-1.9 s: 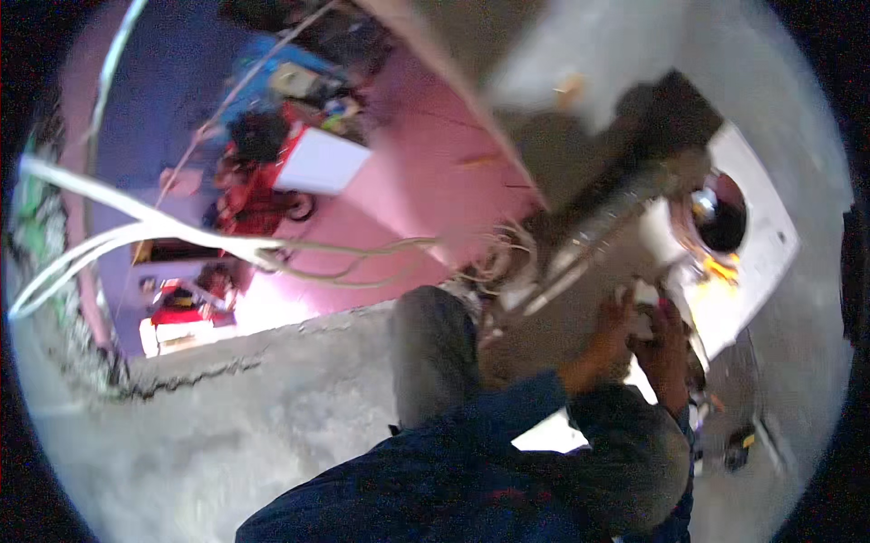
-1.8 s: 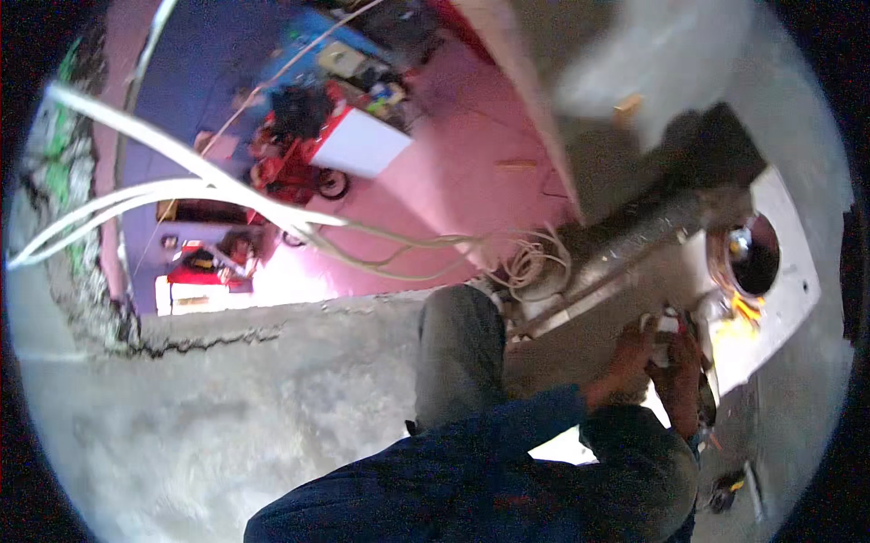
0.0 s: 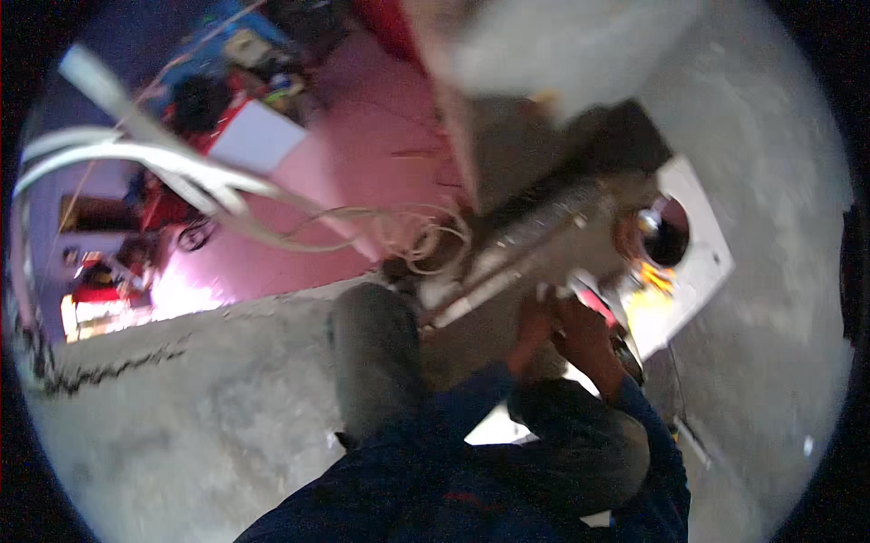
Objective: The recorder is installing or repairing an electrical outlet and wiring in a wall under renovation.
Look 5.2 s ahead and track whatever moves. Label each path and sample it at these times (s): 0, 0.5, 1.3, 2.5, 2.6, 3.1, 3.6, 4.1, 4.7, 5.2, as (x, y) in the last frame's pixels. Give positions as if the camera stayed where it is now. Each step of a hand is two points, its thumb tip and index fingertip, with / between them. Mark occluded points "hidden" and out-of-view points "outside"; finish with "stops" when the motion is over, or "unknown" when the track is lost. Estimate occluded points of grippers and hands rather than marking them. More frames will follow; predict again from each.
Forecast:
white socket faceplate: (557, 299) (543, 252) (585, 289) (587, 317) (584, 313) (591, 312) (588, 321) (568, 323) (556, 332) (562, 329)
clear plastic wrapper: hidden (543, 252) (589, 293) (599, 323) (594, 318) (598, 317) (597, 325) (572, 324) (560, 332) (566, 333)
left hand: (561, 312)/(556, 291) (536, 230)/(530, 243) (594, 262)/(577, 272) (597, 287)/(586, 296) (594, 292)/(581, 289) (602, 326)/(604, 305) (593, 343)/(603, 298) (570, 341)/(578, 301) (554, 351)/(571, 313) (569, 337)/(574, 322)
right hand: (558, 332)/(561, 306) (563, 356)/(571, 345) (601, 312)/(609, 308) (615, 320)/(607, 311) (613, 318)/(605, 312) (603, 322)/(605, 308) (604, 321)/(606, 313) (581, 332)/(591, 322) (572, 327)/(580, 315) (578, 337)/(574, 323)

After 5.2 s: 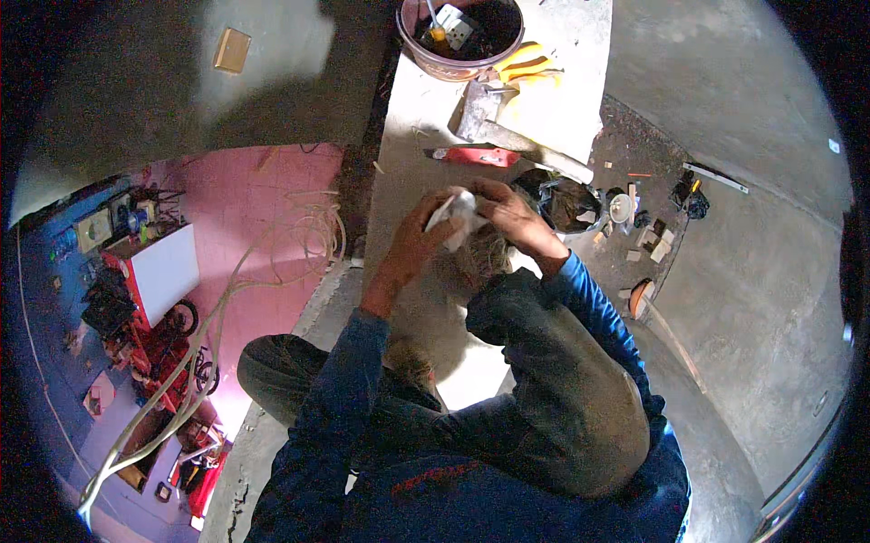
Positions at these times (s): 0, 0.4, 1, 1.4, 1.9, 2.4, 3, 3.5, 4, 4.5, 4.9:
white socket faceplate: (450, 216) (424, 219) (433, 216) (429, 201) (433, 201) (415, 205) (390, 210) (386, 223) (356, 231) (367, 215) (414, 176)
socket mechanism with metal frame: hidden (428, 210) (431, 206) (431, 192) (436, 193) (416, 198) (389, 207) (387, 221) (355, 230) (368, 215) (416, 176)
clear plastic wrapper: (458, 214) (426, 192) (433, 196) (431, 184) (434, 182) (442, 174) (569, 139) (558, 89) (543, 41) outside outside
yellow-handled screwdriver: (436, 27) (436, 27) (436, 27) (436, 27) (436, 27) (436, 27) (436, 27) (436, 27) (436, 27) (454, 7) (531, 187)
left hand: (459, 222)/(456, 196) (397, 179)/(437, 176) (403, 181)/(434, 181) (396, 170)/(418, 165) (431, 213)/(416, 169) (436, 192)/(437, 173) (346, 184)/(398, 181) (342, 198)/(395, 188) (303, 219)/(352, 197) (312, 191)/(371, 162) (363, 146)/(419, 120)
right hand: (475, 207)/(464, 193) (460, 202)/(453, 192) (465, 199)/(464, 198) (459, 201)/(468, 195) (475, 208)/(466, 198) (459, 200)/(455, 179) (568, 133)/(561, 139) (498, 14)/(505, 3) (475, 17)/(490, 7) (465, 9)/outside (544, 126)/(521, 127)

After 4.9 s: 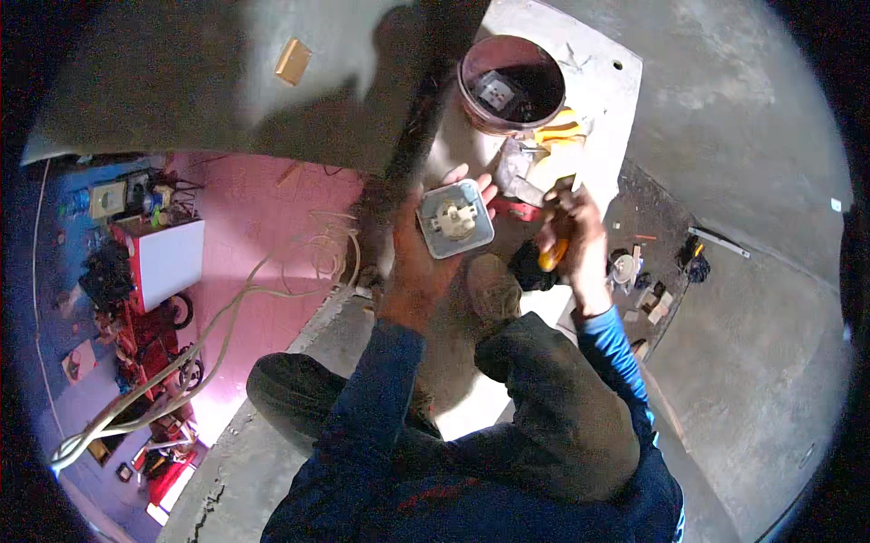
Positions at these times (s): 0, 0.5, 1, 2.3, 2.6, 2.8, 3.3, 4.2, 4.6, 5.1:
white socket faceplate: (454, 219) (504, 207) (489, 213) (473, 210) (473, 212) (476, 213) (461, 219) (462, 238) (463, 237) (446, 214)
socket mechanism with metal frame: (455, 219) (506, 210) hidden hidden hidden hidden hidden hidden hidden hidden
yellow-handled screwdriver: (556, 242) (554, 231) (514, 259) (518, 257) (517, 257) (517, 258) (500, 253) (509, 276) (510, 273) (488, 247)
left hand: (414, 183)/(464, 168) (474, 170)/(518, 169) (467, 182)/(502, 189) (463, 192)/(492, 188) (463, 195)/(491, 194) (488, 227)/(497, 202) (461, 214)/(457, 188) (457, 224)/(469, 217) (458, 219)/(474, 226) (442, 204)/(448, 195)
right hand: (573, 190)/(553, 188) (532, 221)/(532, 213) (510, 262)/(513, 240) (529, 276)/(521, 246) (531, 277)/(522, 247) (531, 277)/(521, 249) (522, 277)/(511, 253) (519, 292)/(511, 265) (523, 285)/(517, 262) (499, 275)/(488, 243)

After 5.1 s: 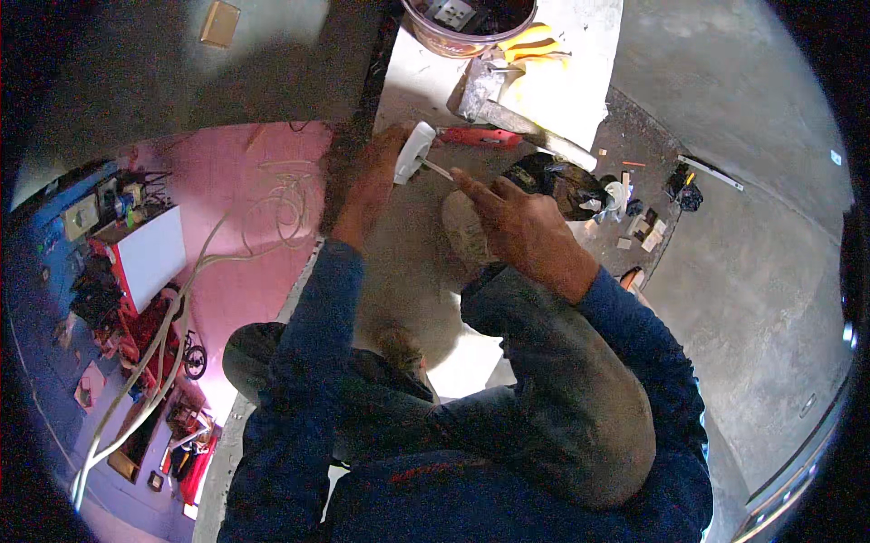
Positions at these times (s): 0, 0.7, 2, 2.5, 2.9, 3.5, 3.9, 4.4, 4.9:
white socket faceplate: (413, 152) (417, 187) (392, 195) (421, 157) stops
yellow-handled screwdriver: (465, 185) (480, 222) (462, 207) (499, 177) (493, 174) (494, 165) (493, 168) (492, 170) (498, 185)
left hand: (407, 140)/(414, 130) (418, 162)/(437, 171) (378, 169)/(409, 166) (409, 132)/(444, 136) (411, 149)/(426, 132) (407, 134)/(439, 128) (407, 126)/(420, 131) (404, 135)/(439, 137) (409, 134)/(442, 135)
right hand: (481, 215)/(464, 179) (484, 234)/(469, 219) (478, 225)/(476, 197) (520, 200)/(518, 164) (519, 191)/(523, 153) (529, 173)/(522, 147) (519, 183)/(517, 152) (524, 173)/(520, 147) (525, 199)/(528, 176)

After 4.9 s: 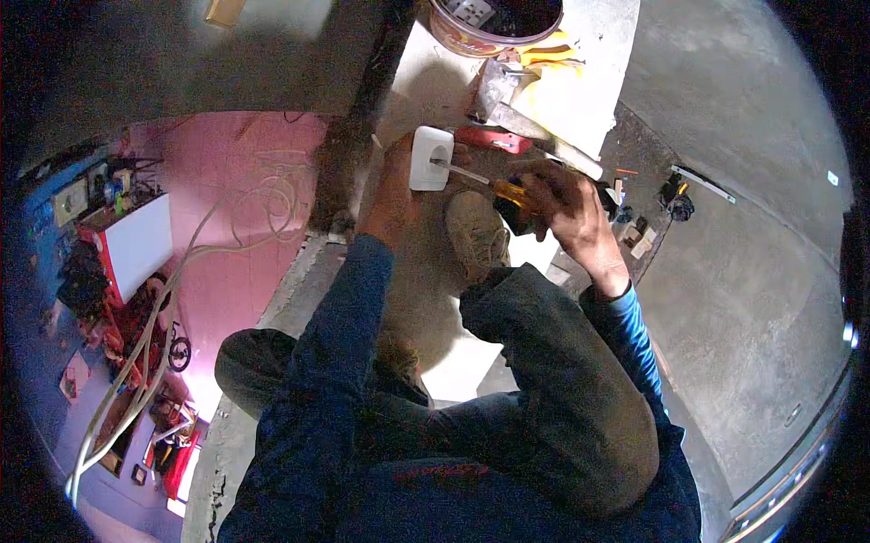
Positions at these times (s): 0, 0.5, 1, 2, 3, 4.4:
white socket faceplate: (431, 159) (431, 163) (446, 180) (467, 194) (453, 192) (427, 164)
yellow-handled screwdriver: (503, 189) (502, 198) (518, 244) (532, 256) (487, 261) (496, 201)
left hand: (413, 132)/(447, 135) (416, 131)/(451, 141) (445, 154)/(455, 163) (468, 184)/(478, 173) (470, 176)/(462, 174) (416, 142)/(442, 147)
right hand: (529, 204)/(533, 181) (510, 201)/(506, 182) (483, 212)/(479, 211) (476, 208)/(479, 209) (469, 216)/(455, 207) (510, 221)/(503, 197)

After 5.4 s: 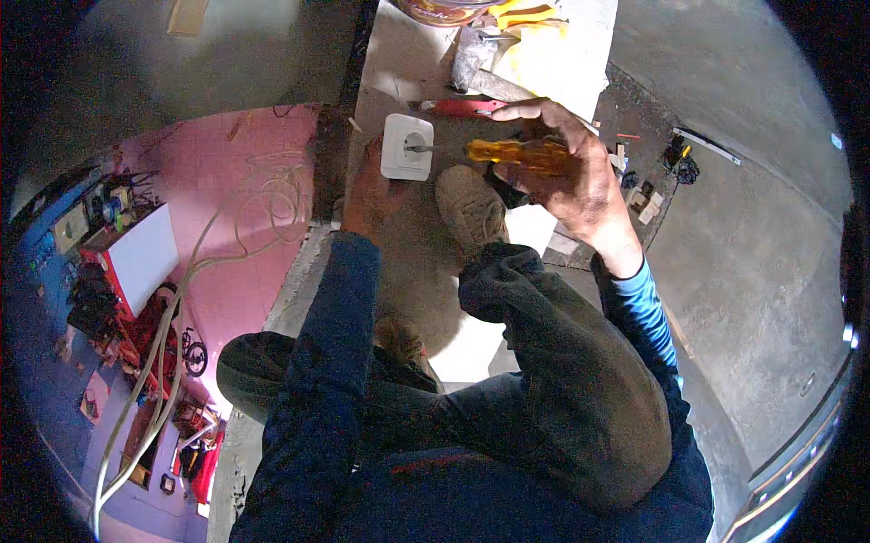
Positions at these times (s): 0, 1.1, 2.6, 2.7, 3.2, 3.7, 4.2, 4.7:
white socket faceplate: (408, 148) (404, 155) (404, 167) (392, 166) (447, 151) (476, 143) (501, 137) (525, 125)
socket mechanism with metal frame: hidden hidden hidden hidden hidden (455, 156) (441, 141) (428, 144)
yellow-handled screwdriver: (492, 151) (484, 153) (486, 172) (498, 174) (470, 130) (494, 116) (524, 109) (543, 96)
left hand: (411, 176)/(394, 130) (403, 180)/(396, 135) (381, 148)/(408, 145) (373, 154)/(396, 145) (425, 131)/(449, 127) (452, 142)/(462, 143) (435, 163)/(440, 117) (398, 140)/(421, 135)
right hand: (514, 157)/(513, 113) (523, 174)/(515, 129) (538, 211)/(536, 169) (542, 220)/(530, 172) (462, 190)/(476, 128) (483, 188)/(476, 125) (508, 174)/(511, 114) (543, 151)/(535, 104)

